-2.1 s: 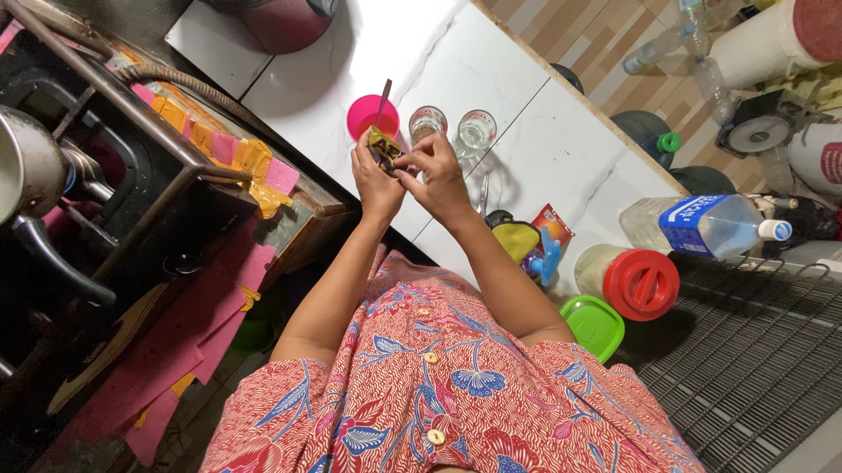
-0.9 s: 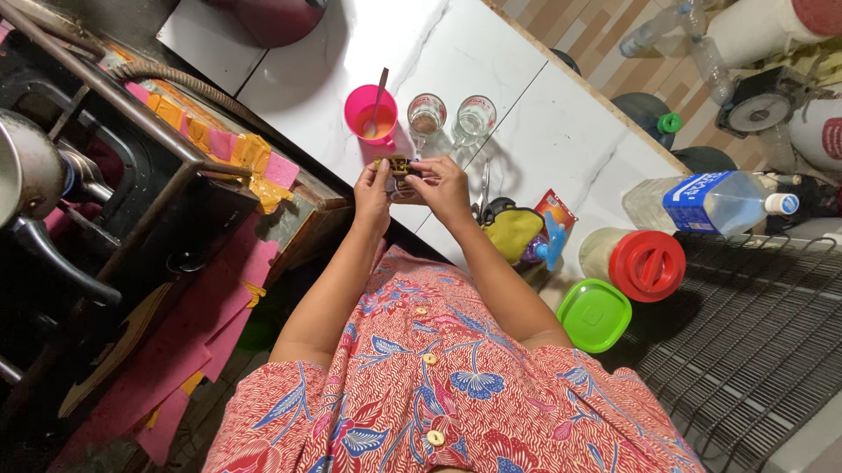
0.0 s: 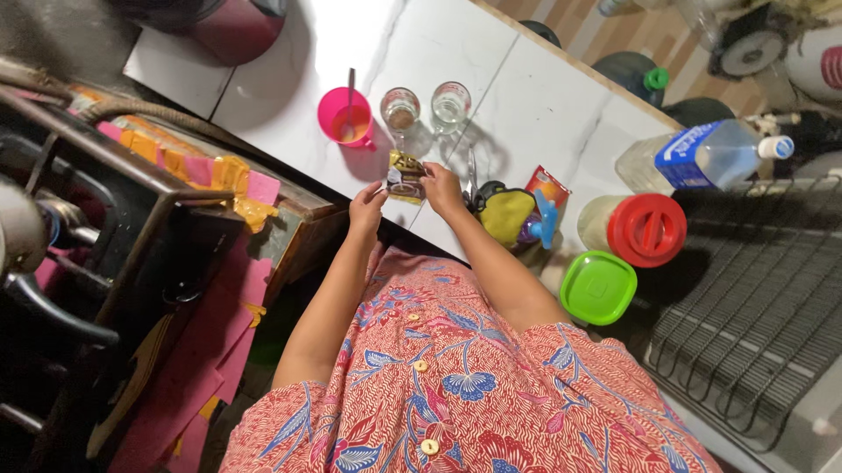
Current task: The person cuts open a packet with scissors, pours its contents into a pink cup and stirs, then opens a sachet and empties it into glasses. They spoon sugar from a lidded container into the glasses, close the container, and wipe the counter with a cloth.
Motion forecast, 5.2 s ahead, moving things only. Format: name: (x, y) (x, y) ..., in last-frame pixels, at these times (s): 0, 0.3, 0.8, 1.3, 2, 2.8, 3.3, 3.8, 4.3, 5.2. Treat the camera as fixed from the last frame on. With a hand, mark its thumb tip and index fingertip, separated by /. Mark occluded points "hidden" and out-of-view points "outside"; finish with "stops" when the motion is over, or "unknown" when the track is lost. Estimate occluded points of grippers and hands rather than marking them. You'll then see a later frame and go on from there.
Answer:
red tea packet: (547, 189) (547, 189) (547, 189) (557, 178) (569, 147) (439, 147) (412, 149) (394, 155) (397, 154) (394, 162)
left hand: (384, 194)/(379, 185) (395, 193)/(394, 185) (434, 190)/(435, 183) (441, 190)/(442, 180) (439, 190)/(438, 182) (415, 162)/(417, 152) (396, 155)/(398, 151) (404, 163)/(393, 147) (396, 160)/(389, 146) (400, 174)/(388, 148)
right hand: (422, 177)/(424, 163) (462, 173)/(463, 168) (581, 164)/(582, 159) (568, 173)/(575, 174) (576, 151)/(576, 147) (461, 130)/(463, 121) (436, 135)/(430, 122) (416, 164)/(420, 160) (411, 154)/(408, 149) (407, 153)/(409, 149)

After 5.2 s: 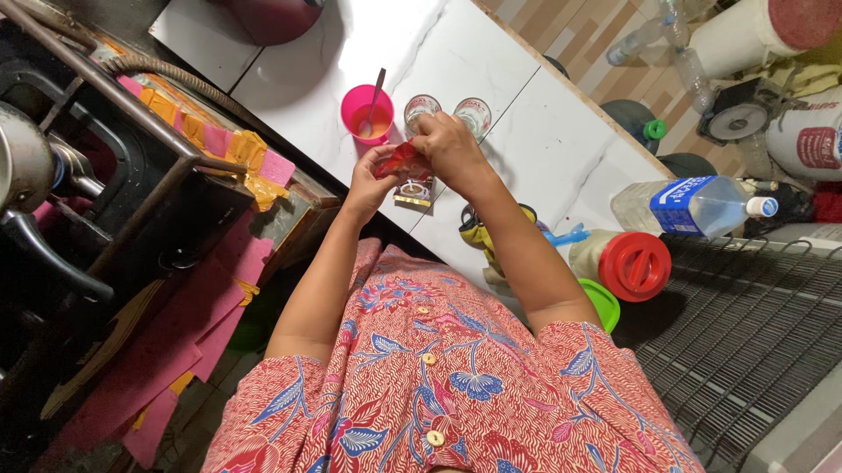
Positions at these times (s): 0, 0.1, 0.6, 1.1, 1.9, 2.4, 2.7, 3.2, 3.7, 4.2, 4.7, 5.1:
brown and gold coffee sachet: (414, 192) (414, 192) (414, 192) (414, 192) (414, 192) (414, 192) (414, 192) (414, 192) (414, 192) (411, 184) (409, 181) (461, 175)
red tea packet: (401, 162) (400, 161) (397, 153) (407, 156) (390, 157) (390, 158) (391, 160) (392, 157) (397, 154) (443, 157) (498, 178) (475, 204)
white tea bag on a string: hidden hidden hidden (424, 129) (469, 112) (464, 122) (464, 123) (464, 122) hidden hidden hidden hidden
left hand: (404, 174)/(397, 148) (407, 178)/(399, 152) (407, 175)/(401, 150) (404, 175)/(404, 153) (389, 174)/(388, 163) (389, 175)/(389, 163) (391, 176)/(390, 164) (393, 178)/(391, 163) (401, 178)/(399, 159) (404, 184)/(399, 165) (401, 189)/(397, 179) (439, 198)/(443, 194)
right hand: (416, 154)/(419, 151) (415, 157)/(420, 152) (408, 158)/(414, 146) (439, 122)/(427, 111) (506, 61)/(500, 54) (498, 81)/(492, 75) (503, 88)/(498, 81) (514, 129)/(515, 119) (442, 148)/(445, 125) (451, 165)/(457, 148) (508, 190)/(515, 181) (487, 205)/(497, 202)

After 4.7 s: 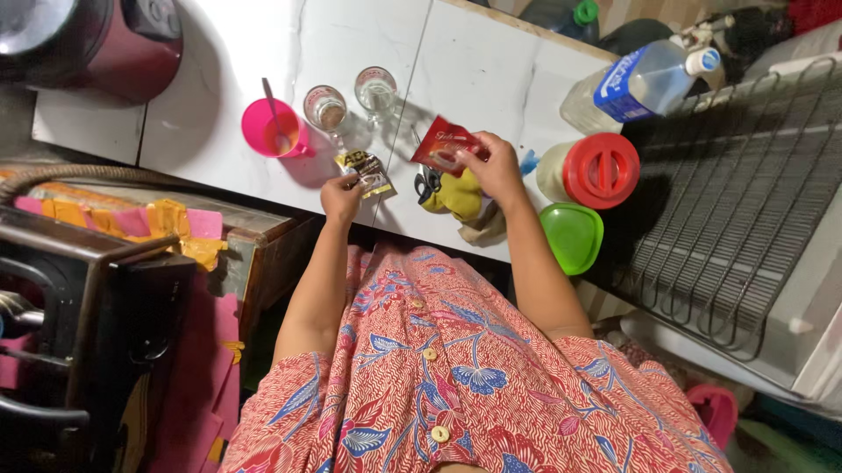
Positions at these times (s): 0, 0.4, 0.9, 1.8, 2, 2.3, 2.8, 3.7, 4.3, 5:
brown and gold coffee sachet: (367, 175) (409, 156) hidden hidden hidden hidden hidden hidden hidden hidden
red tea packet: (446, 146) (434, 179) (563, 161) (626, 178) stops
green square lid: (572, 238) (572, 238) (572, 238) (572, 238) (585, 250) (582, 249) (551, 269) (394, 180) (378, 189) (382, 192)
clear plastic sugar container: hidden (550, 240) (550, 240) (550, 240) (550, 241) (546, 241) (544, 269) (395, 186) (377, 194) (377, 198)
left hand: (361, 186)/(355, 177) (398, 184)/(401, 178) (434, 174)/(438, 170) (401, 178)/(404, 173) (401, 177)/(404, 173) (408, 178)/(411, 174) (415, 187)/(419, 187) (373, 190)/(358, 169) (398, 219)/(354, 163) (393, 214)/(359, 168)
right hand: (458, 156)/(464, 144) (443, 178)/(453, 171) (573, 160)/(601, 147) (654, 213)/(664, 214) (604, 254)/(603, 255) (589, 256)/(596, 252) (569, 270)/(576, 265) (418, 174)/(427, 149) (338, 177)/(350, 156) (332, 165)/(351, 161)

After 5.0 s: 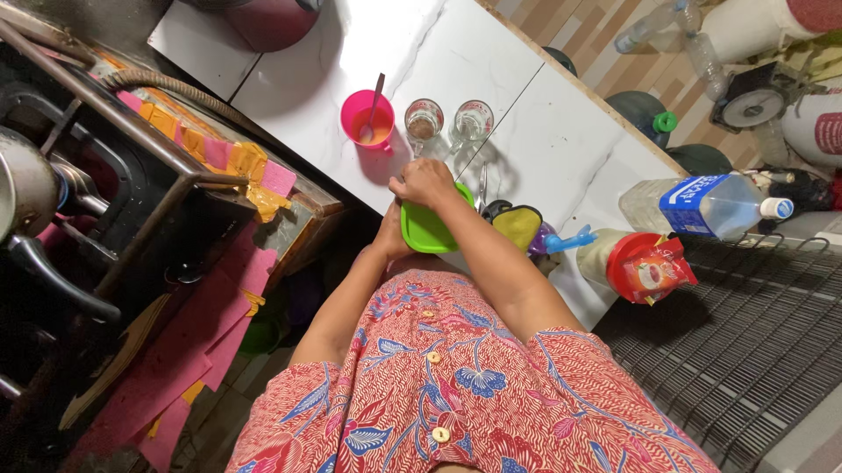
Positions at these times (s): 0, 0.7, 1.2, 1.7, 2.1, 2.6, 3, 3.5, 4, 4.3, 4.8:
green square lid: (433, 221) (436, 251) (440, 257) (442, 248) (443, 233) (478, 207) (538, 165) (512, 180) stops
clear plastic sugar container: (430, 226) (435, 255) (438, 261) (438, 250) (439, 233) (437, 195) stops
left hand: (433, 242)/(415, 191) (426, 268)/(424, 221) (431, 267)/(431, 235) (411, 262)/(416, 215) (416, 211)/(418, 199) (410, 187)/(408, 173) (410, 190)/(406, 176) (401, 187)/(400, 176) stops
right hand: (393, 182)/(410, 182) (410, 214)/(421, 211) (411, 223)/(420, 222) (418, 222)/(430, 214) (445, 206)/(443, 197) (502, 208)/(500, 197) (546, 194)/(555, 186) (496, 213)/(498, 208) (457, 201)/(462, 196) (452, 212)/(455, 206) (453, 198)/(455, 200)

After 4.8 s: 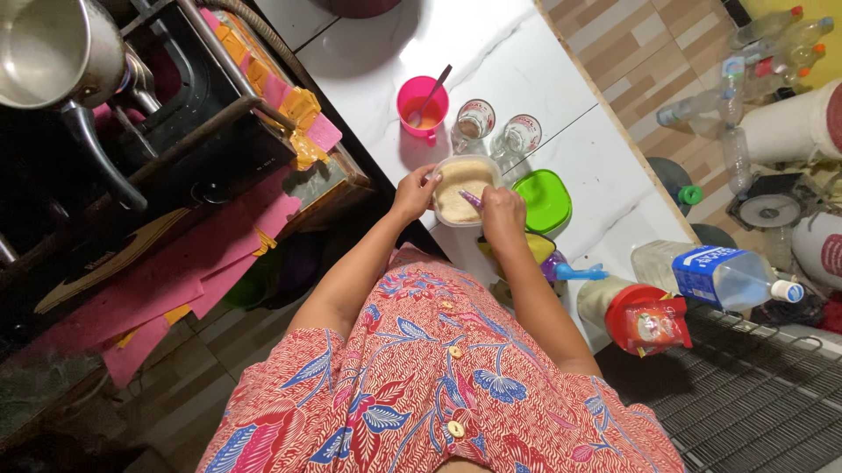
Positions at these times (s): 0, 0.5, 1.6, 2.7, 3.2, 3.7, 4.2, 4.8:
purple-handled spoon: (470, 198) (460, 191) (491, 187) (500, 187) (498, 189) (499, 187) (501, 185) (510, 155)
left hand: (440, 177)/(439, 167) (441, 177)/(440, 167) (442, 177)/(440, 166) (434, 160)/(438, 162) (436, 133)/(428, 148) (458, 145)/(448, 146) (450, 137)/(453, 143) (448, 149)/(448, 150)
right hand: (486, 201)/(488, 203) (473, 207)/(472, 197) (497, 199)/(501, 187) (530, 186)/(527, 184) (532, 188)/(528, 185) (536, 186)/(531, 184) (537, 186)/(532, 183) (548, 157)/(542, 156)

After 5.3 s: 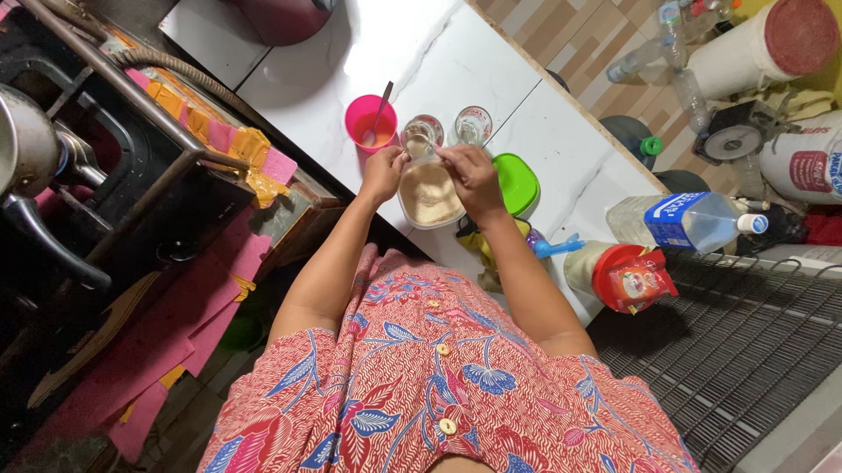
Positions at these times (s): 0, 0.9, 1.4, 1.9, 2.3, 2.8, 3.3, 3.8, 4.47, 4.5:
purple-handled spoon: (438, 152) (456, 186) (457, 185) (463, 175) (461, 147) (444, 142) (459, 180) (462, 181) (454, 194) (454, 194)
glass mug with brown powder: (422, 135) (422, 136) (419, 137) (420, 137) (420, 137) (419, 136) (413, 122) stops
left hand: (405, 155)/(406, 155) (404, 154)/(405, 154) (402, 156)/(403, 157) (402, 156)/(403, 156) (402, 156)/(403, 157) (402, 156)/(403, 157) (404, 142)/(407, 146) (401, 139)/(398, 142) (453, 151)/(440, 151) (451, 151)/(440, 151)
right hand: (445, 161)/(442, 150) (462, 189)/(464, 181) (481, 180)/(480, 178) (493, 170)/(489, 168) (493, 141)/(488, 141) (453, 157)/(455, 142) (481, 180)/(483, 174) (472, 184)/(476, 176) (457, 201)/(459, 190) (457, 200)/(460, 190)

